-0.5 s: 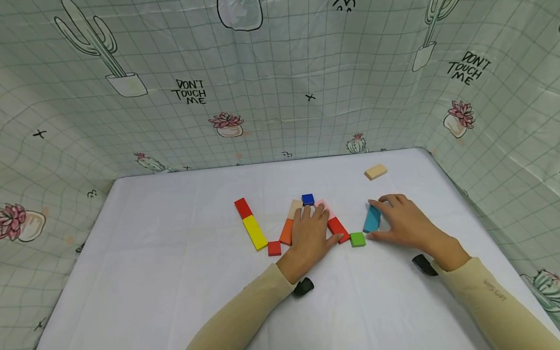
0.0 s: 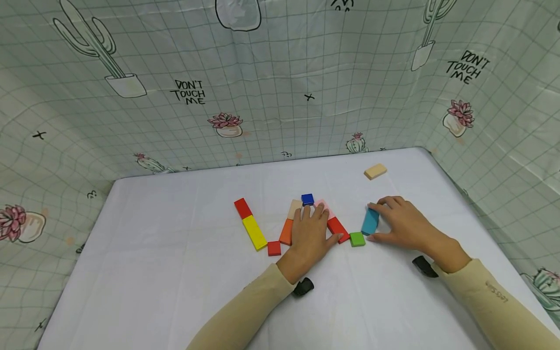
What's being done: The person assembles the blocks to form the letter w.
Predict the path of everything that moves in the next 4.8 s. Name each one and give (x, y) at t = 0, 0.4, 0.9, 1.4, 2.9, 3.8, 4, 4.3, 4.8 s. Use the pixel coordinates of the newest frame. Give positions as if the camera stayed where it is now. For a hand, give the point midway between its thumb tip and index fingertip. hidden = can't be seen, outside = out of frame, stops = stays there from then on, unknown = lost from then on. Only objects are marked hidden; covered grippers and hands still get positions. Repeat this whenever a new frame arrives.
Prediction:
plain wooden block: (375, 171) (375, 171) (375, 171) (375, 171) (380, 185) (379, 195) (378, 196) (378, 197) hidden
right hand: (370, 220) (369, 221) (381, 190) (381, 174) (379, 185) (378, 196) stops

